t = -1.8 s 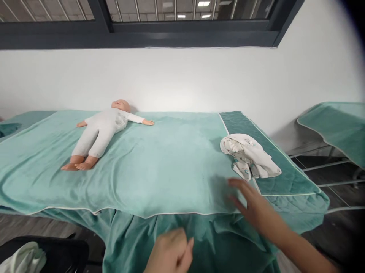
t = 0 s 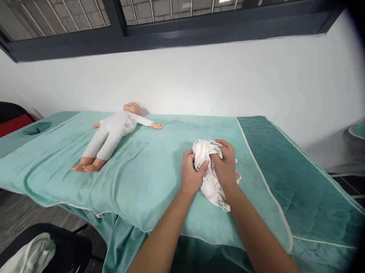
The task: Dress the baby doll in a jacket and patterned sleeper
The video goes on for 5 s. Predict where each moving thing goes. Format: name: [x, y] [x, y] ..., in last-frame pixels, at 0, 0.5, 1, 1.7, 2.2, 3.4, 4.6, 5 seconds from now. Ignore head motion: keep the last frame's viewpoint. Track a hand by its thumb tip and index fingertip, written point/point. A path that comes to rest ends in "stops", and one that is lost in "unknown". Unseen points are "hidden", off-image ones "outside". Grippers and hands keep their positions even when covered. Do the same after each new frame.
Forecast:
white patterned baby jacket: [209, 167] [211, 159] [203, 155] [209, 162] [210, 164] [184, 164] [183, 164] [188, 150]
crumpled white patterned sleeper: hidden [215, 180] [211, 181] [272, 178] hidden [281, 176] stops
left hand: [204, 160]/[200, 158] [182, 152]/[182, 160] [194, 154]/[192, 163] [188, 153]/[188, 160] [189, 154]/[187, 150] [146, 136]/[157, 128] [170, 148]/[168, 142] [178, 137]/[174, 130]
right hand: [214, 150]/[212, 153] [251, 151]/[241, 143] [216, 173]/[212, 170] [260, 180]/[288, 163] unknown

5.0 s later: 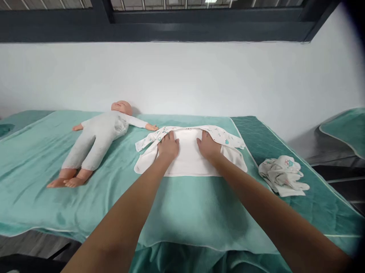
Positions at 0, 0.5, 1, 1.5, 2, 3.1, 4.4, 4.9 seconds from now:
left hand: [177, 139]/[171, 132] [177, 139]/[170, 137] [179, 160]/[174, 150] [155, 151]/[148, 141] [146, 144]/[136, 135] [150, 146]/[149, 143] [151, 145]/[146, 144] [150, 146]/[148, 147]
right hand: [199, 138]/[204, 130] [198, 140]/[203, 135] [197, 156]/[203, 146] [199, 158]/[203, 148] [199, 159]/[203, 148] [157, 139]/[157, 135] [161, 135]/[161, 126] [171, 144]/[168, 136]

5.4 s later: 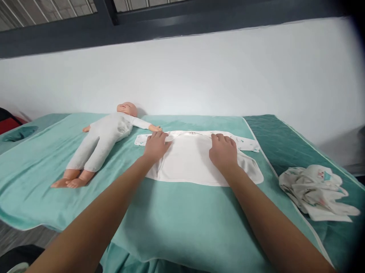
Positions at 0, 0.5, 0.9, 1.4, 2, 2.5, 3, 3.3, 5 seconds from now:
baby doll with white cloth body: [108, 129] [108, 129] [108, 129] [108, 129] [108, 129] [108, 129] [108, 129] [108, 129] [197, 143]
left hand: [169, 141]/[167, 136] [182, 134]/[181, 131] [178, 130]/[181, 127] [185, 137]/[187, 136] [197, 161]/[194, 150] [220, 189]/[215, 169] [152, 181]/[157, 164] [82, 143]/[82, 142] [176, 143]/[183, 145]
right hand: [218, 145]/[213, 136] [216, 141]/[214, 138] [218, 132]/[218, 132] [218, 132]/[211, 123] [195, 151]/[198, 141] [220, 183]/[214, 166] [177, 189]/[173, 166] [127, 133]/[134, 122] [211, 121]/[218, 114]

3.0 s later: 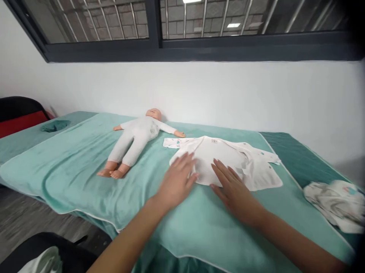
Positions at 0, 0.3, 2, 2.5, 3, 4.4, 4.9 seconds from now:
baby doll with white cloth body: [140, 130] [140, 130] [224, 148] [225, 150] [226, 152] [233, 158] [231, 158]
white patterned baby jacket: [216, 161] [216, 161] [216, 161] [205, 165] [200, 170] [201, 163] [202, 165]
left hand: [197, 174]/[198, 161] [125, 137]/[122, 136] [211, 145]/[212, 148] [205, 145]/[205, 145] [204, 150]/[206, 148] [183, 140]/[180, 138] [200, 140]/[200, 140]
right hand: [214, 185]/[211, 165] [160, 133]/[165, 124] [238, 130]/[241, 125] [260, 150]/[259, 140] [200, 139]/[196, 139] [199, 141]/[204, 140] [201, 140]/[203, 138]

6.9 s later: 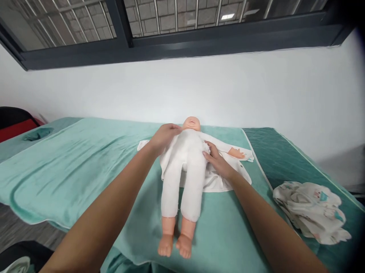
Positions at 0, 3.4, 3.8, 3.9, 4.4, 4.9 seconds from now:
white patterned baby jacket: [214, 173] hidden [208, 153] [207, 152] [208, 150] [198, 157]
left hand: [186, 132]/[183, 134] [208, 149]/[211, 148] [207, 140]/[205, 138] [209, 134]/[207, 134] [202, 132]/[205, 131] [199, 135]/[196, 132]

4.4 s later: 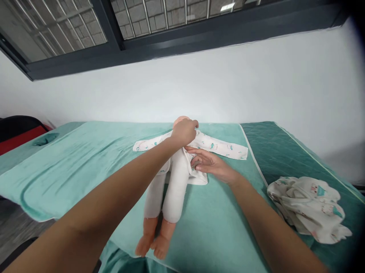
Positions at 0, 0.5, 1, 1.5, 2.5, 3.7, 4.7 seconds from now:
white patterned baby jacket: [197, 148] [189, 155] [183, 150] [167, 154] [172, 156] [166, 157] [174, 156]
left hand: [193, 130]/[197, 128] [190, 134]/[187, 130] [170, 135]/[170, 132] [150, 182]/[154, 172] [153, 179]/[156, 171] [154, 177]/[158, 170] [154, 175]/[157, 169]
right hand: [197, 167]/[188, 152] [199, 155]/[196, 148] [194, 160]/[192, 152] [192, 173]/[194, 154] [208, 180]/[209, 174] [180, 168]/[175, 155] [178, 140]/[177, 135]

